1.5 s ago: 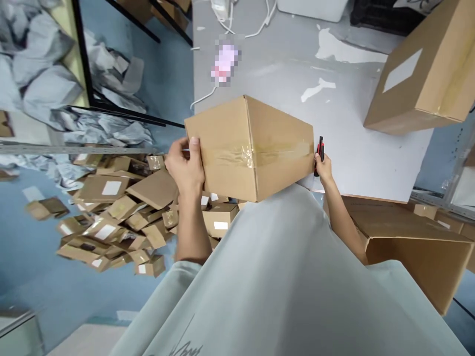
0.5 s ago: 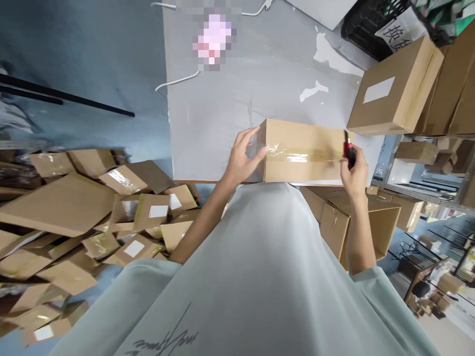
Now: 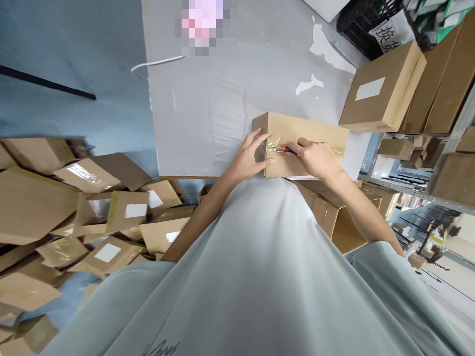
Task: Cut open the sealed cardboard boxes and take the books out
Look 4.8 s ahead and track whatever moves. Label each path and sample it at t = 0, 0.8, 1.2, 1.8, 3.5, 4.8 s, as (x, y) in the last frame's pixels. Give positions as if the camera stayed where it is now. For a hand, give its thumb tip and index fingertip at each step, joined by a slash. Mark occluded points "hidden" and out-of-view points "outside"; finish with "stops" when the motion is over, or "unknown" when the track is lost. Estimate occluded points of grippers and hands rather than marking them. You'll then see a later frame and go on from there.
long taped cardboard box: (301, 144) (306, 144) (304, 145) (298, 143) (308, 140) (317, 142)
red and black utility knife: (288, 149) (295, 145) (332, 151) (346, 151) (358, 155) (289, 159)
left hand: (277, 162)/(271, 133) (277, 158)/(268, 129) (282, 155)/(268, 128) (295, 138)/(267, 124) (268, 132)/(264, 128) (291, 129)/(283, 110)
right hand: (289, 152)/(289, 148) (307, 146)/(299, 149) (334, 151)/(331, 153) (345, 152)/(339, 154) (354, 153)/(347, 152) (288, 182)/(296, 149)

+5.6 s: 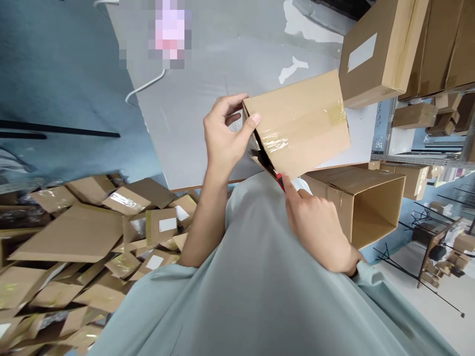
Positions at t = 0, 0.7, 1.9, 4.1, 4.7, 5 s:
long taped cardboard box: (297, 124) (304, 128) (302, 125) (304, 129) (305, 131) (310, 129)
red and black utility knife: (280, 180) (335, 145) (331, 146) hidden (345, 145) (345, 145)
left hand: (263, 116)/(250, 97) (310, 113)/(297, 86) (333, 129)/(332, 121) (256, 120)/(256, 127) (262, 125)/(259, 130) (270, 132)/(257, 126)
right hand: (295, 205)/(282, 177) (345, 147)/(337, 153) (336, 152)/(334, 132) (347, 128)/(347, 122) (342, 123)/(343, 122) (354, 115)/(351, 111)

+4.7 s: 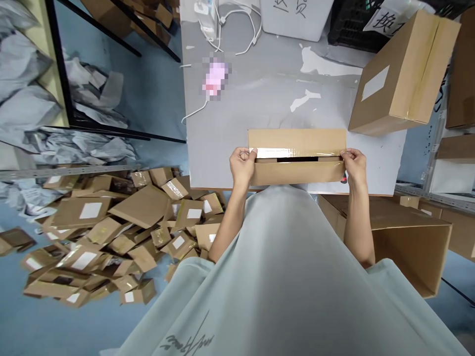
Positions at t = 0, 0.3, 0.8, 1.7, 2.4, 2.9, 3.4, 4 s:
long taped cardboard box: (297, 157) (294, 156) (291, 160) (285, 152) (274, 149) stops
left hand: (255, 149)/(251, 153) (255, 156)/(246, 150) (274, 189)/(270, 187) (270, 169)/(274, 169) (266, 177)/(256, 172) (275, 170)/(267, 162) (328, 150)/(329, 151) (333, 149)/(330, 149)
right hand: (341, 152)/(344, 151) (349, 146)/(349, 142) (333, 124)/(337, 122) (336, 142)/(339, 148) (316, 176)/(319, 176) (340, 171)/(334, 173) (341, 172)/(332, 171) (341, 171)/(331, 170)

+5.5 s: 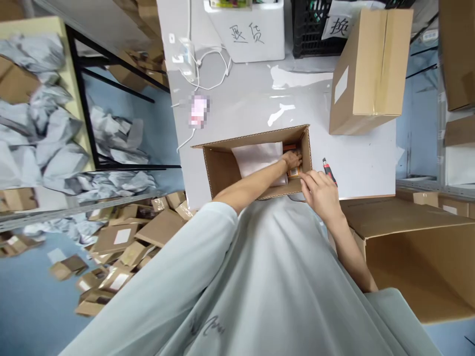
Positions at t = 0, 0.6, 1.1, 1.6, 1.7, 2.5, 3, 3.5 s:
orange and black book: (295, 166) (279, 167) (236, 169) (184, 180) (184, 144) (153, 130) (219, 157) (230, 123)
right hand: (301, 180)/(296, 175) (300, 180)/(293, 175) (297, 181)/(309, 159) (246, 185)/(212, 177) (222, 177)/(222, 169) (217, 166)/(242, 142) (235, 170)/(228, 156) (251, 156)/(264, 145)

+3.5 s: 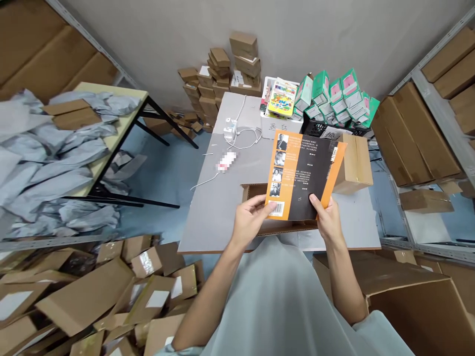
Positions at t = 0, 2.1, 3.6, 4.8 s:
orange and black book: (303, 177) (314, 203) (245, 197) (278, 89)
left hand: (279, 204)/(276, 199) (300, 236)/(318, 229) (257, 189)/(273, 192) (262, 99)/(262, 95)

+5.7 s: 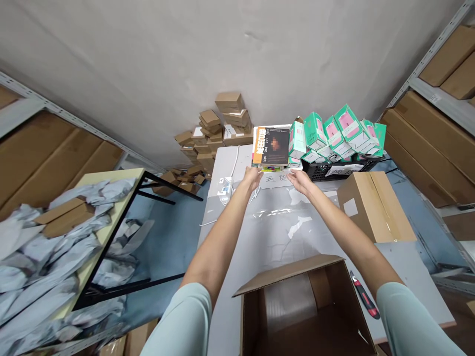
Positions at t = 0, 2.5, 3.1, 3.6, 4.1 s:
long taped cardboard box: (303, 309) outside hidden hidden hidden
left hand: (264, 167)/(255, 160) outside outside (370, 269)/(358, 251) (378, 238)/(364, 221)
right hand: (287, 169)/(293, 167) outside outside (415, 264)/(405, 251) (405, 236)/(389, 224)

